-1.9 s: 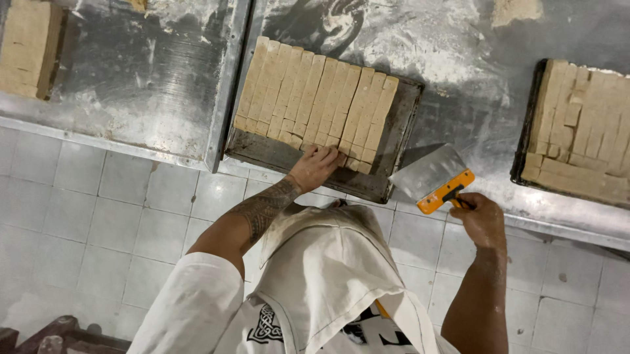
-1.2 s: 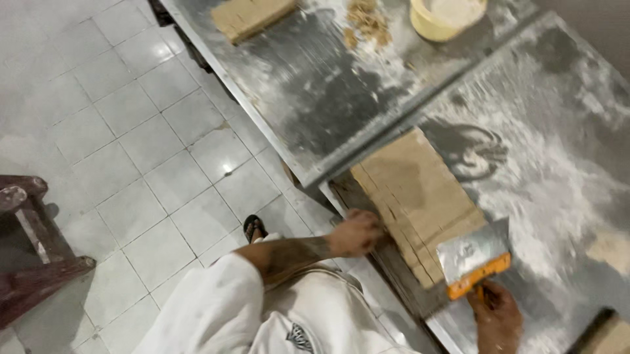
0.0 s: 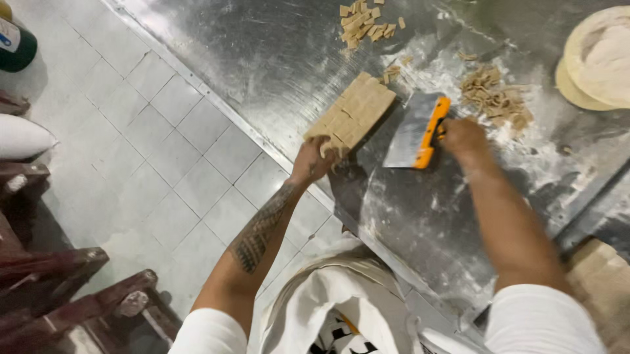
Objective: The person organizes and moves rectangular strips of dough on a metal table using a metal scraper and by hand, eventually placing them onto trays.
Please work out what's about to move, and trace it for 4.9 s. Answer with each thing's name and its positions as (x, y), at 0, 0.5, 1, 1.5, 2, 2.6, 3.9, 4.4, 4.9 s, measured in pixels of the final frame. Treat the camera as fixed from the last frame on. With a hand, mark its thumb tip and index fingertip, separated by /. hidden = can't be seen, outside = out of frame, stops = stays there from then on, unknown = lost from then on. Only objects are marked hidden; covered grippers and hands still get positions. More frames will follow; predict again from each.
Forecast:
metal scraper with orange handle: (425, 132) (374, 152) (367, 166) (368, 169) (369, 171) (367, 185) (369, 172) (369, 169) (370, 176)
pair of beige dough strips: (358, 122) (360, 143) (361, 159) (364, 164) (365, 164) (356, 178) (365, 157) (363, 153) (367, 159)
pair of beige dough strips: (342, 109) (339, 129) (336, 149) (338, 151) (336, 157) (332, 163) (336, 142) (330, 139) (328, 138)
left hand: (333, 151)/(327, 136) (333, 143)/(325, 122) (365, 147)/(368, 118) (365, 156)/(370, 125) (367, 121)/(375, 112) (371, 128)/(376, 117) (352, 177)/(356, 143) (340, 187)/(344, 153) (321, 200)/(329, 169)
right hand: (440, 138)/(440, 130) (386, 159)/(386, 151) (378, 176)/(383, 165) (379, 181)/(384, 170) (379, 177)/(391, 162) (371, 139)/(381, 120) (378, 186)/(384, 175) (376, 184)/(384, 173) (374, 191)/(384, 181)

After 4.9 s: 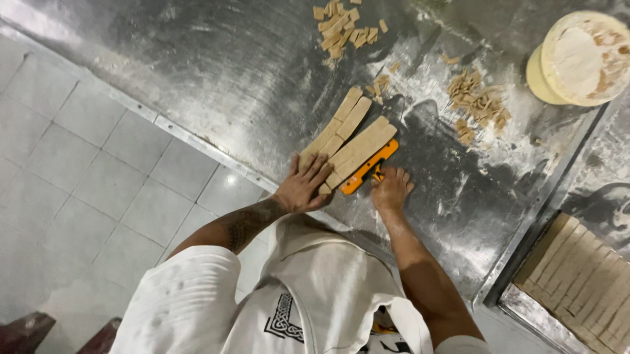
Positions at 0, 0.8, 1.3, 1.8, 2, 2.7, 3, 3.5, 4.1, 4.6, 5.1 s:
metal scraper with orange handle: (369, 166) (352, 168) (353, 184) (371, 202) (410, 217) outside outside outside outside outside outside
pair of beige dough strips: (358, 153) (341, 155) (341, 178) (355, 194) (388, 204) outside (619, 316) (598, 303) (624, 304) (620, 299) (598, 279)
pair of beige dough strips: (336, 129) (315, 72) stops
left hand: (328, 193)/(332, 161) (303, 178)/(297, 175) (293, 209)/(297, 210) (316, 216)/(325, 211) (361, 232)/(362, 219) outside outside outside outside outside outside
right hand: (374, 181)/(383, 170) (357, 182)/(362, 172) (366, 195)/(366, 182) (374, 213)/(381, 201) (419, 235)/(427, 222) outside outside outside outside outside outside

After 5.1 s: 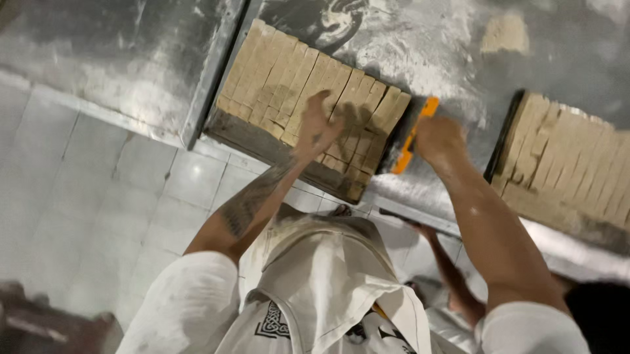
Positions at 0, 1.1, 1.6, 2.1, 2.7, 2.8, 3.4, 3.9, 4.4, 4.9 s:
metal scraper with orange handle: (411, 136) (295, 134) (228, 94) (121, 91) (23, 133) (14, 125) outside outside outside (27, 94)
left hand: (342, 116)/(328, 88) (241, 185)/(244, 164) (190, 114)/(200, 101) (104, 123)/(95, 100) (13, 158)/(3, 144) (5, 154)/outside outside outside outside (3, 115)/(19, 103)
right hand: (423, 139)/(427, 141) (301, 166)/(306, 152) (297, 160)/(304, 147) (337, 166)/(341, 157) (346, 159)/(351, 157) (344, 159)/(348, 156) (320, 183)/(322, 180) (340, 171)/(340, 172) (347, 177)/(363, 177) (100, 107)/(111, 114)

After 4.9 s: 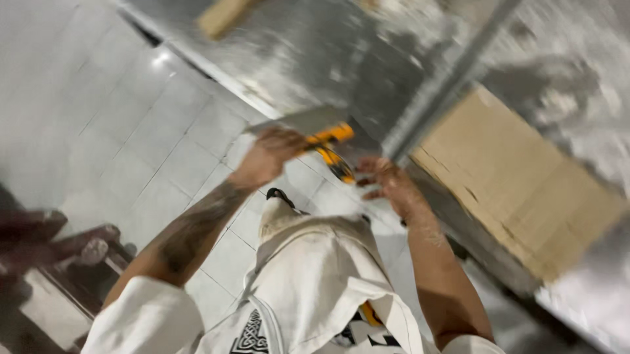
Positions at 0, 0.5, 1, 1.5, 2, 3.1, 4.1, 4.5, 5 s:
metal scraper with orange handle: (313, 135) (308, 104) (315, 97) (324, 86) (324, 89) (306, 104) (499, 277) (505, 272) (527, 264)
pair of beige dough strips: (228, 12) (228, 12) (260, 56) (267, 85) (297, 99) (281, 103) (495, 248) (499, 240) (515, 231)
left hand: (287, 148)/(306, 142) (266, 143)/(268, 107) (245, 89)/(231, 71) (274, 75)/(265, 59) (312, 83)/(303, 68) (237, 131)/(258, 126) (468, 208)/(469, 218) (486, 209)/(482, 206) (516, 238)/(537, 197)
right hand: (375, 161)/(362, 163) (324, 132)/(328, 112) (333, 113)/(335, 94) (347, 97)/(346, 80) (343, 106)/(344, 88) (325, 121)/(326, 106) (482, 293)/(495, 296) (490, 285)/(503, 289) (512, 284)/(516, 279)

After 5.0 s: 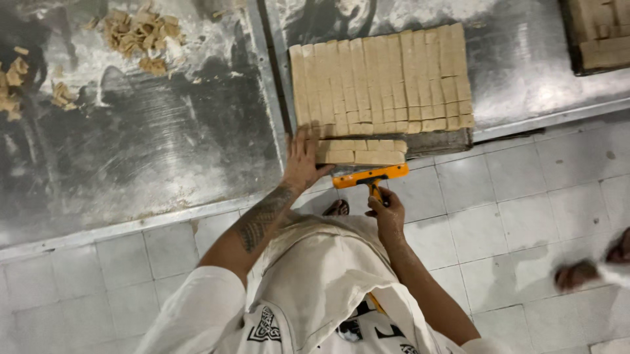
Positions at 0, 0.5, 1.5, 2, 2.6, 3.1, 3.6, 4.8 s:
metal scraper with orange handle: (370, 174) (383, 164) (405, 172) (323, 151) (483, 161) (391, 191) (130, 219) (177, 188)
dark baking tray of dough strips: (380, 93) (380, 93) (380, 93) (380, 93) (380, 93) (380, 93) (380, 93) (383, 113)
pair of beige dough strips: (456, 77) (456, 77) (456, 77) (456, 77) (456, 77) (456, 77) (456, 77) (467, 98)
pair of beige dough strips: (357, 151) (354, 145) (343, 152) (343, 152) (343, 152) (343, 152) (343, 152) (353, 163)
left hand: (337, 168)/(317, 129) (373, 159)/(364, 114) (266, 153)/(258, 143) (275, 190)/(276, 183) (283, 163)/(275, 156) (354, 179)/(357, 175) (176, 191)/(177, 190) (290, 171)/(281, 169)
right hand: (371, 200)/(377, 191) (382, 196)/(384, 188) (427, 213)/(424, 201) (361, 176)/(361, 165) (460, 190)/(455, 176) (371, 195)/(365, 176) (367, 130)/(361, 131) (475, 162)/(468, 168)

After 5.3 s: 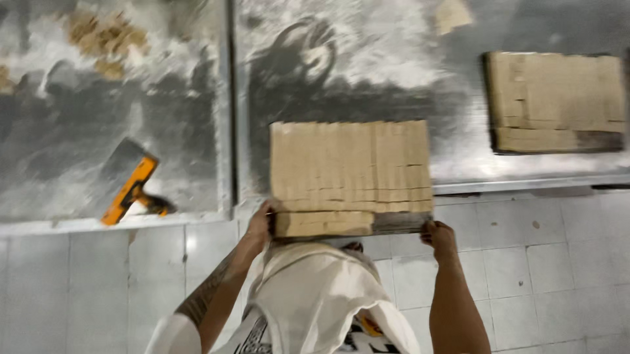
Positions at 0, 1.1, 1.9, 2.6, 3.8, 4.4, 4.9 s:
dark baking tray of dough strips: (350, 179) (373, 161) (530, 119) (604, 51) outside hidden hidden
pair of beige dough strips: (417, 166) (442, 139) (575, 103) (609, 47) hidden hidden hidden
pair of beige dough strips: (324, 223) (354, 215) (503, 171) (577, 82) outside hidden hidden
left hand: (267, 201)/(271, 206) (298, 178)/(306, 186) (440, 143)/(436, 141) (534, 57)/(527, 62) (422, 79)/(413, 69) (275, 149)/(270, 152) (182, 122)/(174, 131)
right hand: (428, 216)/(423, 222) (487, 174)/(471, 187) (605, 141)/(586, 147) outside/(614, 80) (548, 4)/(535, 12) (376, 88)/(368, 87) (310, 78)/(307, 76)

